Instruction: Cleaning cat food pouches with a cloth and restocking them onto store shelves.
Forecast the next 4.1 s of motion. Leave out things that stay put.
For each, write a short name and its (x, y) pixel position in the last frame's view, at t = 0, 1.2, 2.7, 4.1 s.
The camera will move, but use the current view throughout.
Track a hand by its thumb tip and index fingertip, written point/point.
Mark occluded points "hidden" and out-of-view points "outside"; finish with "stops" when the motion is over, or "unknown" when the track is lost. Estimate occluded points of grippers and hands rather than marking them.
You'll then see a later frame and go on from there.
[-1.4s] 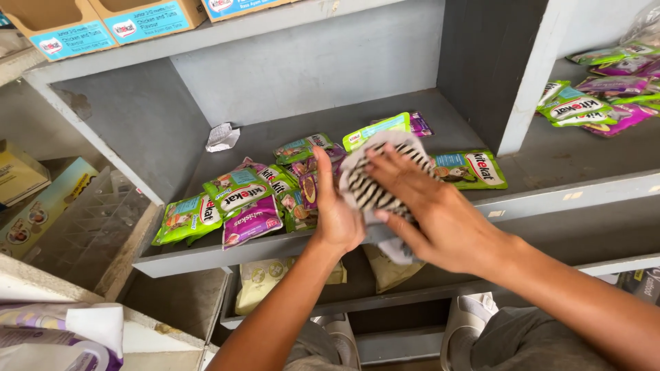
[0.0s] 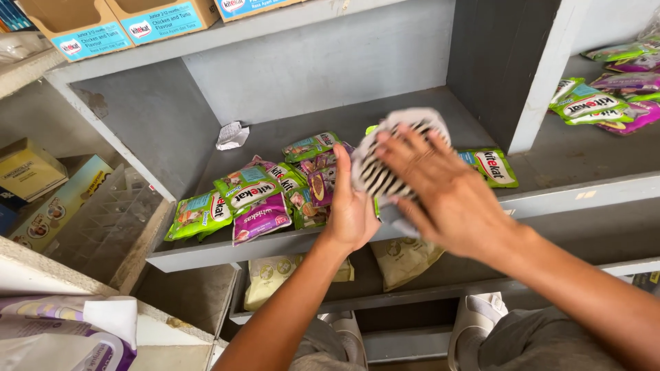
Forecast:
striped grey cloth: (397, 160) (390, 180) (388, 190) (375, 187)
green Kitekat pouch: (371, 132) (377, 136) (380, 132) (351, 130)
left hand: (334, 153)/(395, 138) (313, 151)/(381, 136) (310, 151)/(379, 137) (323, 144)/(357, 134)
right hand: (395, 202)/(382, 148) (392, 214)/(382, 164) (387, 232)/(366, 182) (386, 227)/(361, 177)

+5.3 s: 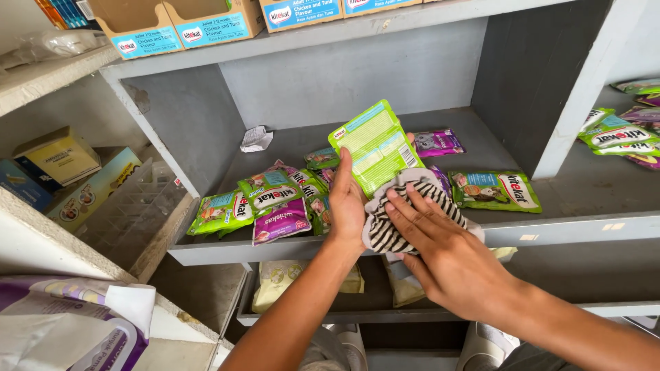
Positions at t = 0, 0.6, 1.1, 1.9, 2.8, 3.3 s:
striped grey cloth: (407, 214) (417, 204) (409, 196) (425, 170) (436, 187) (428, 189)
green Kitekat pouch: (375, 148) (370, 150) (392, 142) (397, 206) (398, 135) (361, 154)
left hand: (341, 155)/(375, 136) (338, 154)/(373, 137) (340, 157)/(397, 148) (354, 165)/(422, 152) (366, 149)/(366, 100) (324, 155)/(349, 76)
right hand: (409, 252)/(395, 198) (413, 241)/(401, 195) (416, 235)/(391, 190) (414, 211)/(409, 154) (416, 189)/(416, 166) (404, 199)/(392, 180)

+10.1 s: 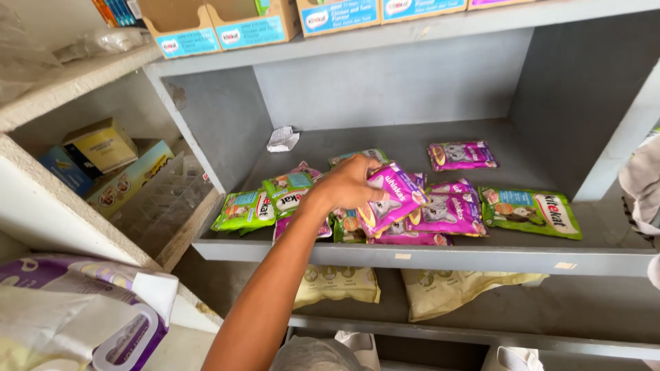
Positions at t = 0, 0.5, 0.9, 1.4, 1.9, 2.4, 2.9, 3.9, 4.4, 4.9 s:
striped grey cloth: hidden (649, 102) (484, 183) (461, 186) (471, 180) (478, 180) (462, 184) (467, 180) (454, 184) (465, 169)
purple Whiskas pouch: (390, 199) (442, 149) (438, 173) (460, 146) (443, 153) (437, 151) (426, 157) (430, 151) (451, 145) (431, 230)
left hand: (384, 199)/(380, 174) (435, 151)/(440, 151) (433, 173)/(457, 175) (393, 163)/(465, 161) (398, 166)/(465, 161) (399, 166)/(466, 165) (389, 170)/(453, 164) stops

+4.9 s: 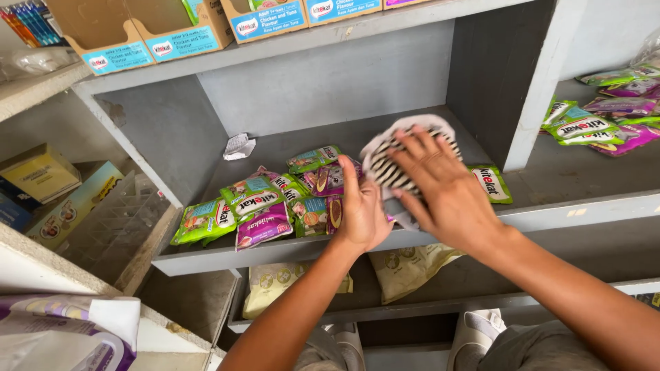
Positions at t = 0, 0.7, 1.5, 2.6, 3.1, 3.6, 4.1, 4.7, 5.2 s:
striped grey cloth: (407, 155) (417, 164) (396, 177) (418, 159) (398, 185) (411, 169) (395, 184) (399, 182) (419, 163)
purple Whiskas pouch: (388, 216) (382, 181) (397, 138) (374, 168) (385, 143) (376, 159) (389, 142) (396, 141) (381, 179)
left hand: (339, 164)/(399, 148) (337, 163)/(406, 149) (338, 164)/(394, 155) (331, 164)/(398, 145) (325, 163)/(377, 163) (326, 163)/(391, 146) (331, 164)/(390, 162) (337, 163)/(392, 154) (335, 161)/(402, 147)
right hand: (393, 197)/(390, 153) (402, 192)/(404, 146) (390, 216)/(380, 170) (398, 195)/(396, 150) (392, 217)/(385, 177) (398, 199)/(398, 158) (385, 222)/(378, 177) (387, 214)/(379, 166) (403, 192)/(399, 148)

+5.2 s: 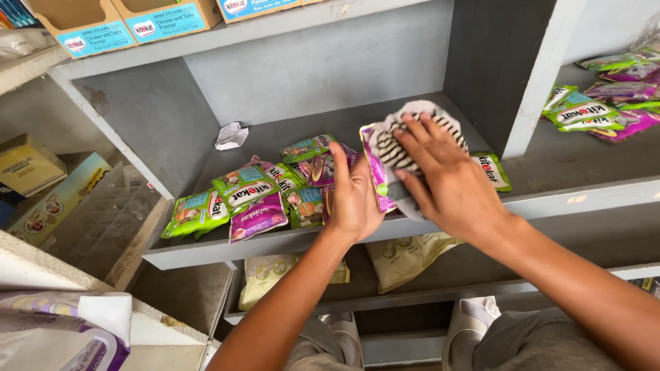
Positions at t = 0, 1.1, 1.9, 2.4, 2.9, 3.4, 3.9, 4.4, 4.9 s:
striped grey cloth: (415, 149) (390, 173) (434, 119) (391, 161) (405, 142) (380, 180) (399, 159) (388, 177) (397, 162)
purple Whiskas pouch: (375, 167) (376, 128) (387, 160) (389, 120) (373, 178) (365, 131) (366, 144) (373, 127) (377, 124)
left hand: (328, 149)/(397, 133) (315, 147)/(383, 146) (352, 149)/(386, 134) (328, 150)/(386, 136) (328, 149)/(391, 137) (320, 150)/(373, 154) (321, 149)/(382, 138) (314, 150)/(380, 151) (320, 148)/(384, 147)
right hand: (398, 180)/(394, 135) (384, 207)/(375, 163) (425, 155)/(426, 111) (386, 197)/(375, 152) (394, 188)/(379, 143) (380, 214)/(370, 171) (393, 192)/(391, 151) (385, 217)/(368, 173) (391, 201)/(377, 156)

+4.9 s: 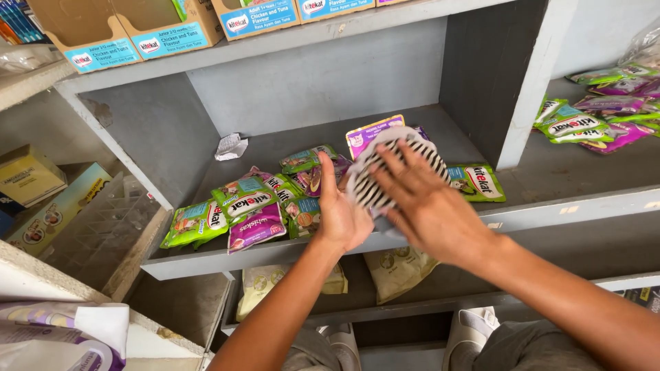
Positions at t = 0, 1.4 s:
striped grey cloth: (392, 173) (373, 192)
purple Whiskas pouch: (372, 137) (359, 147)
left hand: (317, 160)/(379, 159) (308, 164)/(364, 159)
right hand: (386, 212)/(373, 168) (384, 227)/(364, 186)

